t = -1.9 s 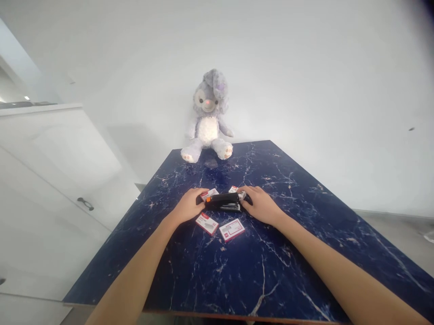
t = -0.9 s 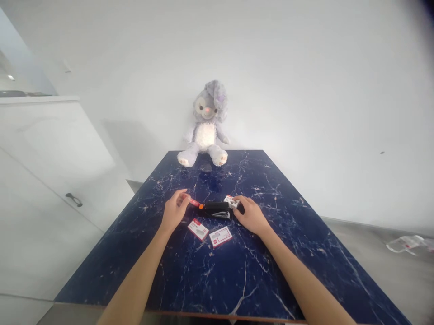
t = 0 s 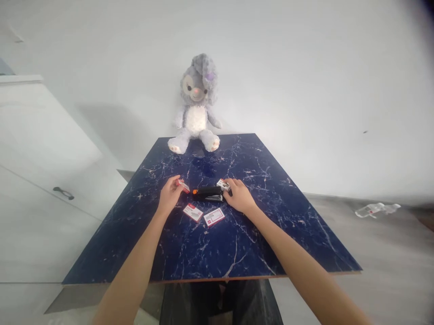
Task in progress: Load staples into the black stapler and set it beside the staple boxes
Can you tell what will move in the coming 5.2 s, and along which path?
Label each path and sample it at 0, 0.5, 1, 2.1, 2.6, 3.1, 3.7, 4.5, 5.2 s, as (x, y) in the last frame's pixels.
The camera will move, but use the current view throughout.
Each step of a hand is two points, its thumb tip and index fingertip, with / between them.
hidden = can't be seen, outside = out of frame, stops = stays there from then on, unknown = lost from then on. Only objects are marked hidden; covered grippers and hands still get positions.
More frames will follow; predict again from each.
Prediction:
black stapler: (208, 193) (208, 195) (220, 197) (220, 211) stops
red and white staple box: (183, 186) (194, 190) hidden (207, 211) (204, 210) (203, 205) (183, 222) (191, 225) (203, 243)
red and white staple box: (193, 212) (193, 212) (203, 228) (199, 245) (201, 246) (201, 257) stops
red and white staple box: (214, 217) (214, 217) (217, 220) (205, 240) (195, 243) (198, 247) (198, 247) (198, 247) hidden
small white box with black print: (223, 184) (223, 186) (230, 182) (230, 189) (230, 189) (230, 189) (230, 189) (235, 184) (238, 181)
left hand: (182, 186)/(180, 177) (189, 196)/(194, 183) (213, 210)/(209, 204) (203, 255)/(197, 213) (204, 255)/(199, 216) (197, 242)/(191, 213) (177, 228)/(181, 217) (189, 237)/(187, 230) (213, 260)/(214, 226)
right hand: (227, 191)/(224, 182) (227, 190)/(225, 188) (234, 190)/(231, 183) (208, 247)/(207, 235) (201, 217)/(209, 204) (201, 213)/(204, 206) (186, 232)/(185, 222) (230, 183)/(224, 173) (236, 184)/(240, 178)

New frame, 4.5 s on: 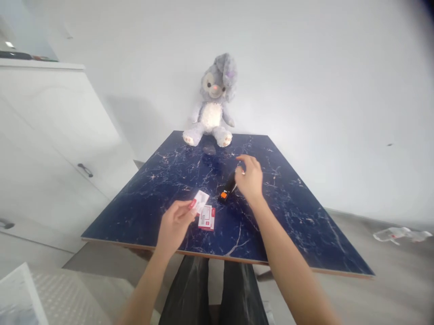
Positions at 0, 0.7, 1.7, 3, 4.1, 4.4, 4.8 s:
black stapler: (228, 188) (228, 188) (228, 188) (228, 185) (228, 183) (236, 182) (281, 172)
red and white staple box: (199, 201) (209, 219) (208, 215) (217, 188) (219, 188) (226, 186) (269, 178)
red and white staple box: (205, 216) hidden (210, 227) (218, 197) (220, 196) (228, 192) hidden
small white box with black print: (244, 173) (247, 173) (209, 190) (220, 178) (220, 176) (226, 176) (267, 170)
left hand: (198, 209)/(195, 205) (217, 235)/(221, 203) (201, 220)/(187, 187) (219, 202)/(218, 175) (223, 180)/(211, 166) (231, 197)/(223, 171) (277, 187)/(270, 164)
right hand: (240, 168)/(235, 159) (245, 175)/(250, 170) (210, 200)/(211, 184) (231, 167)/(228, 175) (231, 175)/(228, 166) (237, 177)/(237, 167) (282, 176)/(280, 173)

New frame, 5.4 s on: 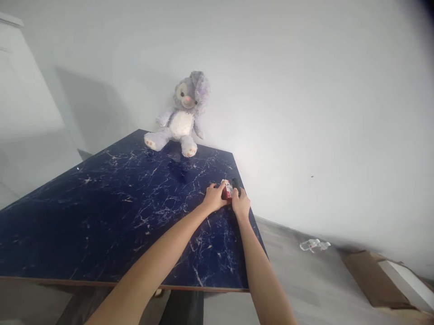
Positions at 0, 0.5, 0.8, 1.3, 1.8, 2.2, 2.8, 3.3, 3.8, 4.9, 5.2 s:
black stapler: (235, 188) (236, 187) (236, 187) (238, 190) (206, 188) (151, 169) (141, 165) stops
red and white staple box: (227, 192) (229, 192) (230, 192) (229, 194) (197, 193) (141, 171) (136, 166) (133, 165) (145, 179) (140, 176) (147, 178)
small white box with black print: (226, 184) (228, 184) (229, 184) (228, 186) (198, 183) (144, 164) (142, 159) stops
left hand: (231, 203)/(225, 181) (232, 201)/(225, 184) (232, 201)/(225, 180) (231, 204)/(226, 181) (196, 205)/(196, 179) (145, 182)/(144, 164) (130, 174)/(132, 162) (129, 168)/(130, 170) (142, 173)/(146, 170) (134, 169)/(139, 168) (143, 176)/(144, 171)
right hand: (237, 189)/(237, 188) (238, 189)/(235, 190) (238, 189)/(236, 192) (238, 190)/(236, 195) (205, 190)/(205, 193) (148, 176)/(159, 168) (141, 188)/(148, 173) (139, 190)/(138, 181) (147, 187)/(150, 172) (151, 189)/(154, 177) (156, 189)/(155, 182)

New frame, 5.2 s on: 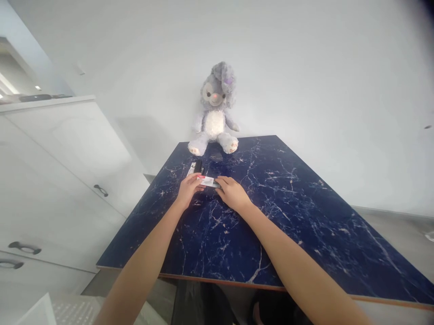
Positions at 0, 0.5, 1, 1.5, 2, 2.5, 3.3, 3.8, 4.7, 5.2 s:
red and white staple box: (206, 181) (209, 183) (210, 184) (209, 184) (210, 184) (209, 183) (211, 186) (211, 180) (181, 178) (183, 175)
left hand: (203, 179)/(201, 175) (206, 182)/(204, 179) (207, 183)/(206, 182) (206, 182)/(206, 180) (206, 182)/(207, 180) (206, 182)/(206, 180) (207, 183)/(208, 181) (206, 181)/(206, 178) (181, 179)/(178, 177) (203, 179)/(194, 169)
right hand: (217, 189)/(214, 182) (218, 184)/(215, 185) (221, 180)/(218, 181) (223, 177)/(220, 179) (220, 181)/(218, 182) (224, 178)/(221, 179) (220, 181)/(218, 183) (223, 178)/(225, 179) (222, 181)/(217, 180) (220, 186)/(212, 185)

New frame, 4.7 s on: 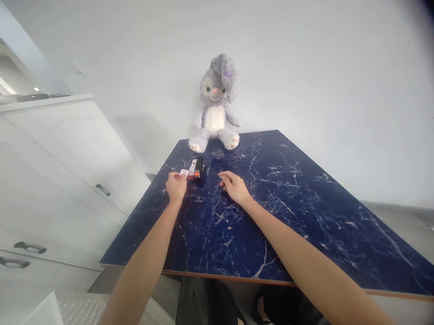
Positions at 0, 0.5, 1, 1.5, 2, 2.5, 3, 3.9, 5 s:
black stapler: (199, 168) (199, 168) (199, 168) (199, 168) (199, 168) (199, 168) (199, 168) (199, 168) (216, 166)
red and white staple box: (182, 174) (184, 171) (185, 168) (218, 179) (213, 174) (214, 175) (214, 177) (181, 173) (195, 185)
red and white staple box: (191, 172) (191, 172) (191, 172) (191, 172) (191, 172) (191, 172) (191, 172) (191, 172) (200, 188)
small white box with black print: (194, 162) (194, 162) (194, 162) (194, 162) (194, 162) (194, 162) (194, 162) (194, 162) (207, 180)
silver strip of staples: hidden hidden (222, 178) (231, 170) (240, 163) hidden hidden hidden hidden
left hand: (182, 175)/(179, 174) (205, 176)/(195, 165) (188, 176)/(186, 165) (215, 181)/(218, 174) (209, 175)/(207, 172) (211, 177)/(209, 175) (211, 177)/(209, 174) (181, 173)/(180, 170) (199, 189)/(201, 175)
right hand: (224, 177)/(219, 176) (222, 181)/(214, 181) (223, 180)/(216, 177) (223, 174)/(219, 174) (239, 165)/(238, 159) (226, 172)/(226, 171) (225, 170)/(223, 169) (218, 178)/(220, 167) (219, 171)/(212, 164)

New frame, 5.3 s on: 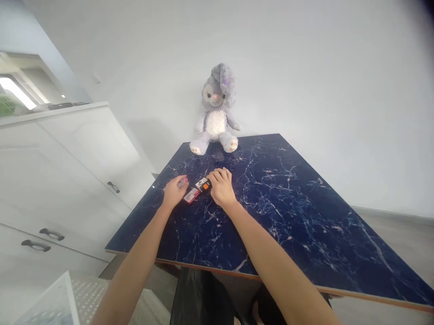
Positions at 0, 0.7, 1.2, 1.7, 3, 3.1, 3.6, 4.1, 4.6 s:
black stapler: (208, 184) (219, 192) (223, 187) stops
red and white staple box: (182, 182) (206, 184) (203, 183) hidden (195, 179) (194, 178) (193, 180) stops
red and white staple box: (192, 195) (205, 196) (204, 194) hidden (204, 190) (204, 190) hidden hidden hidden
small white box with black print: (201, 183) (216, 181) stops
left hand: (188, 182)/(188, 176) (210, 185)/(219, 183) (208, 180)/(212, 179) (213, 187)/(214, 186) (198, 182)/(197, 178) (198, 180)/(198, 175) (214, 187)/(215, 179) (215, 192)/(216, 184) (216, 192)/(215, 187)
right hand: (213, 184)/(204, 179) (231, 194)/(225, 177) (230, 193)/(232, 185) (237, 190)/(235, 183) (248, 184)/(245, 183) (247, 179)/(246, 177) (244, 180)/(244, 178) (246, 182)/(243, 181) (247, 188)/(243, 186)

